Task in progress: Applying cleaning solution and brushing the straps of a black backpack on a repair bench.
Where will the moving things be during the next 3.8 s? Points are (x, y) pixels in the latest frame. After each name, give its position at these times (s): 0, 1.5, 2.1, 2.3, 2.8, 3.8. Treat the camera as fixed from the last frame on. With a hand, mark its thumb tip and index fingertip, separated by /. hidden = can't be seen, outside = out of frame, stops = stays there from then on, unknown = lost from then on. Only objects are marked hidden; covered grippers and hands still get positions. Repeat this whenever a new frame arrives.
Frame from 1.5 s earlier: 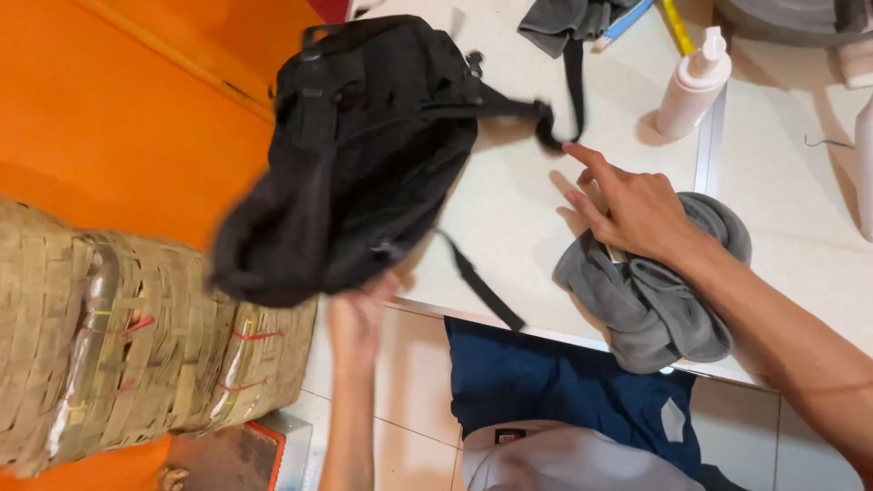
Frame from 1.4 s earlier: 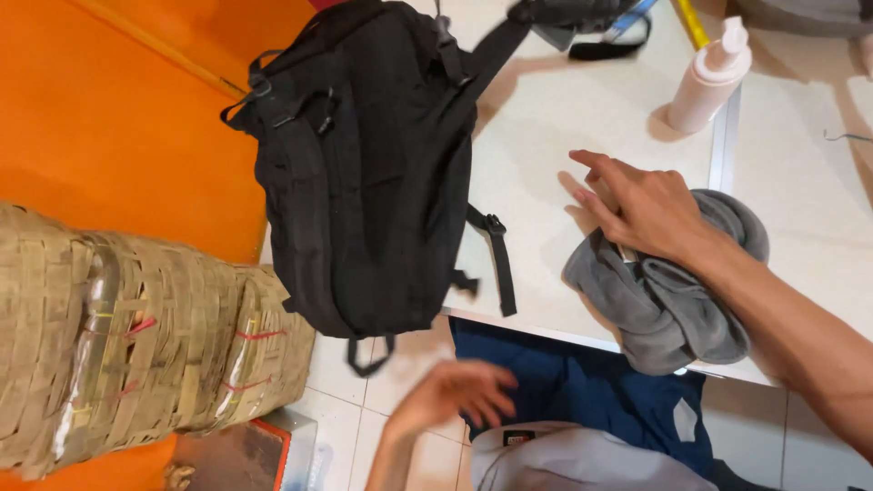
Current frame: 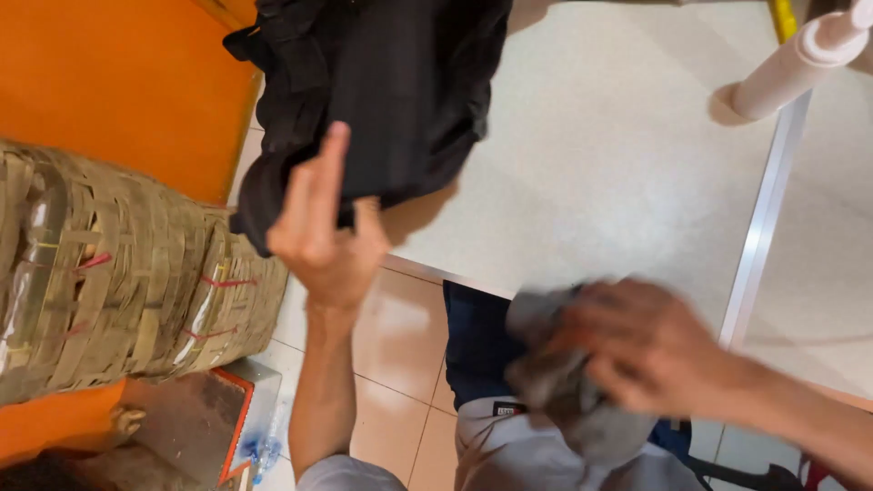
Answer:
black backpack: (375, 89) (429, 112) (412, 131) (407, 120) (404, 129) (418, 143)
gray cleaning cloth: (580, 371) (437, 178) (468, 141) (480, 187) (457, 77) (394, 101)
left hand: (348, 197)/(344, 140) (415, 218)/(351, 155) (406, 193)/(338, 150) (385, 195)/(324, 158) (342, 222)/(297, 190) (356, 237)/(309, 185)
right hand: (582, 365)/(571, 364) (427, 174)/(425, 183) (469, 123)/(439, 116) (459, 178)/(450, 171) (444, 2)/(465, 3) (375, 84)/(365, 59)

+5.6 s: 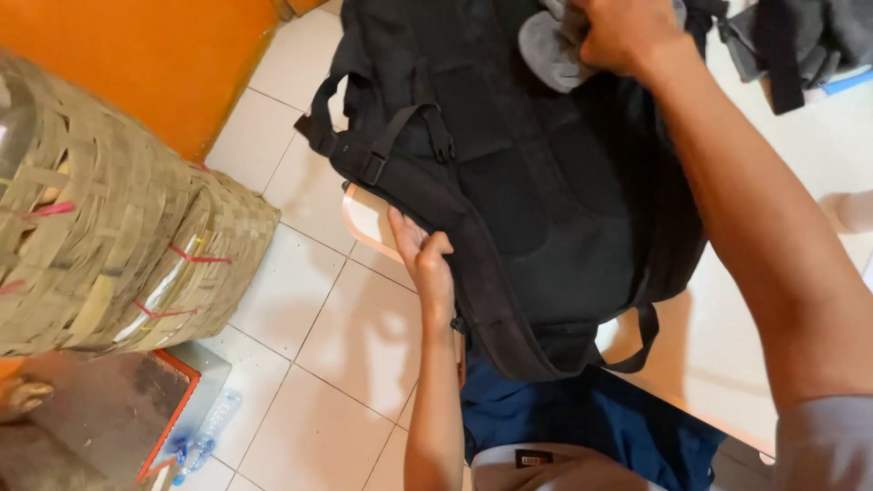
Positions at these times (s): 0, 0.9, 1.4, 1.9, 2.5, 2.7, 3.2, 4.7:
black backpack: (525, 157) (546, 142) (521, 137) (532, 164) (518, 139) (528, 129) (588, 157) (560, 122)
gray cleaning cloth: (570, 38) (506, 146) (620, 155) outside (806, 385) (774, 278) (792, 269) (792, 269)
left hand: (443, 241)/(392, 204) (431, 247)/(396, 189) (445, 239)/(400, 175) (444, 238)/(399, 176) (445, 234)/(406, 173) (446, 240)/(411, 171) (448, 156)/(372, 51) (538, 325)/(538, 296)
right hand: (587, 52)/(595, 29) (493, 198)/(480, 171) (613, 189)/(605, 180) (649, 403)/(637, 384) (854, 388)/(787, 338) (770, 292)/(782, 231) (612, 377)/(585, 330) outside

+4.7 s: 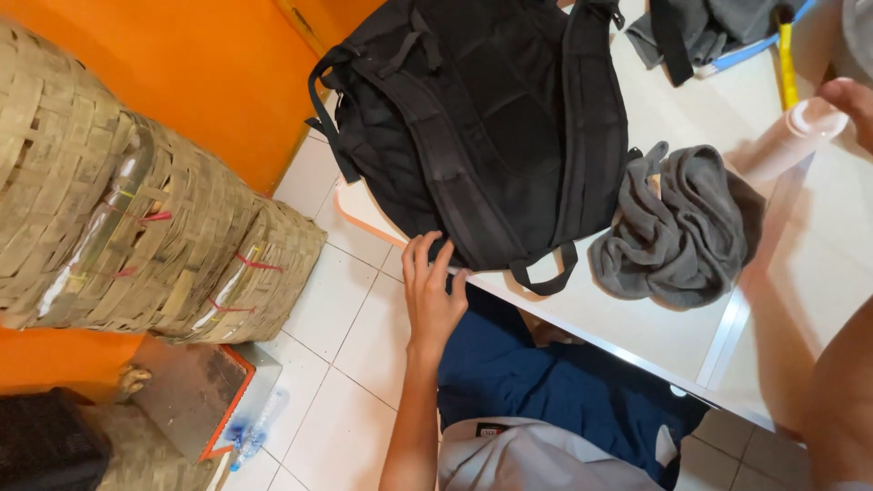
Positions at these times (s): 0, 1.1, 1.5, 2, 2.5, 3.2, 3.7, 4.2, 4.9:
white pump bottle: (791, 139) (673, 166) (547, 219) (485, 177) (485, 166) (481, 190) (495, 208) (498, 198) (502, 185)
left hand: (459, 269)/(452, 242) (488, 216)/(464, 182) (473, 216)/(459, 186) (474, 217)/(463, 186) (477, 211)/(462, 181) (470, 213)/(452, 184) (472, 214)/(456, 185) stops
right hand: (819, 105)/(809, 104) (701, 139)/(681, 63) (536, 203)/(509, 166) (489, 204)/(463, 157) (477, 186)/(466, 151) (482, 210)/(471, 178) (495, 228)/(481, 199) (493, 216)/(482, 180) (499, 211)/(488, 169)

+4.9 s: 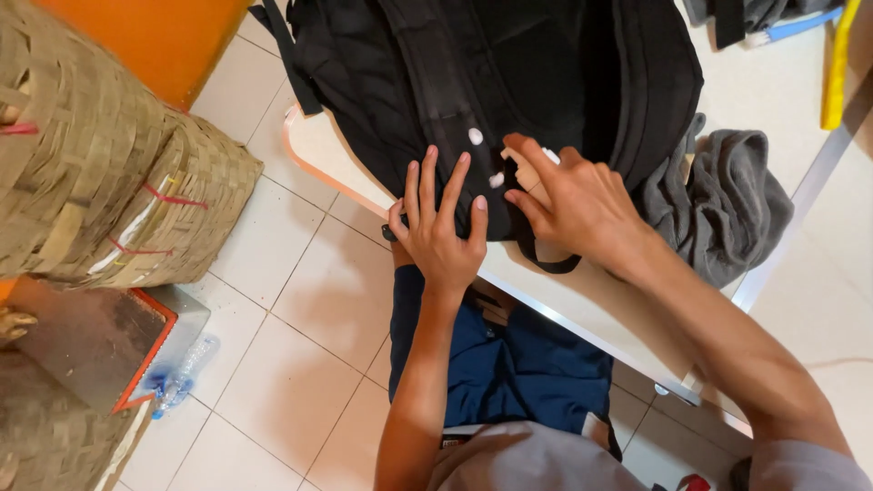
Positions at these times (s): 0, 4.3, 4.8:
white pump bottle: (533, 172) (790, 57) (790, 57)
left hand: (481, 197)/(469, 159) (494, 306)/(495, 300) (496, 303)/(501, 304)

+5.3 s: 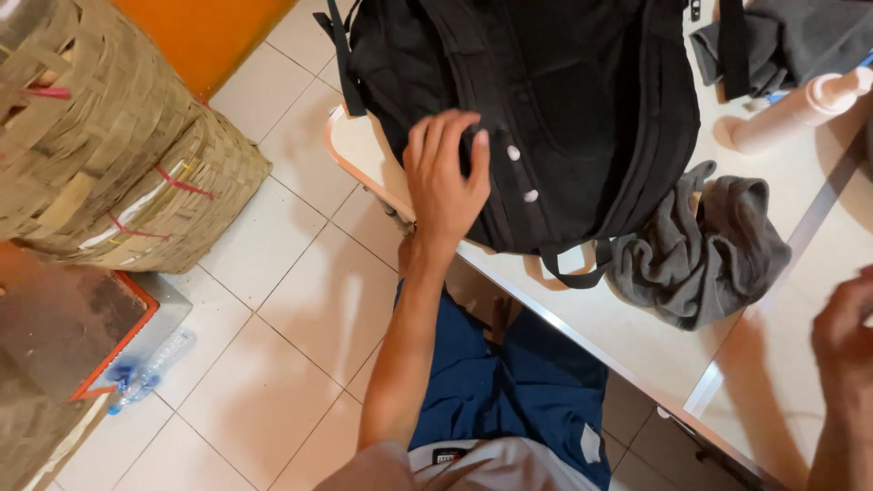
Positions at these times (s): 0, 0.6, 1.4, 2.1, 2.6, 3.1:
white-handled scrub brush: hidden (546, 164) (550, 175) (546, 160) (553, 173) outside
left hand: (477, 138)/(480, 128) (473, 117)/(479, 91) stops
right hand: (855, 267)/(860, 251) (579, 230)/(569, 167) (570, 245)/(562, 180) (578, 237)/(564, 174) (579, 251)/(568, 186) outside

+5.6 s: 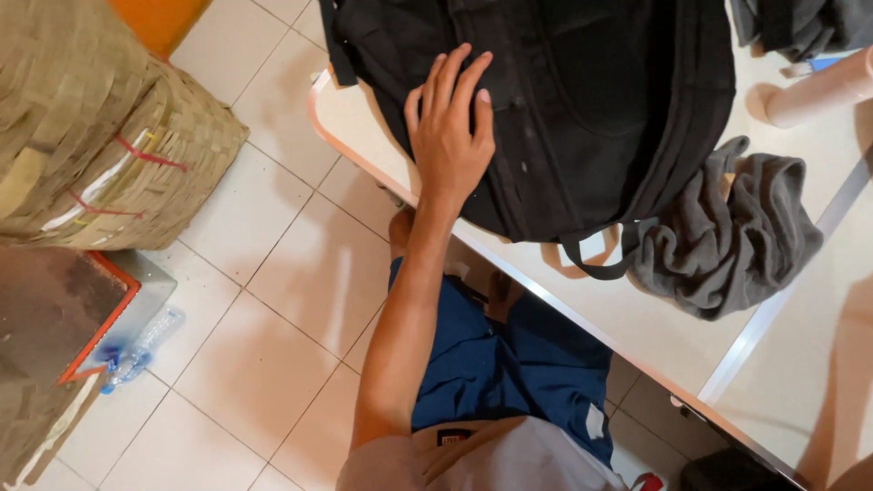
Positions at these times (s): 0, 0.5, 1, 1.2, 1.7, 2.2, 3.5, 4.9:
white-handled scrub brush: hidden hidden (778, 172) (594, 173) (591, 153) (602, 206) (585, 158) (581, 154)
left hand: (481, 93)/(488, 59) (482, 91)/(490, 56) (503, 97)/(495, 58) (501, 98)/(493, 61) (483, 94)/(485, 65) (488, 105)/(483, 84) (485, 107)/(484, 87) (500, 107)/(502, 91)

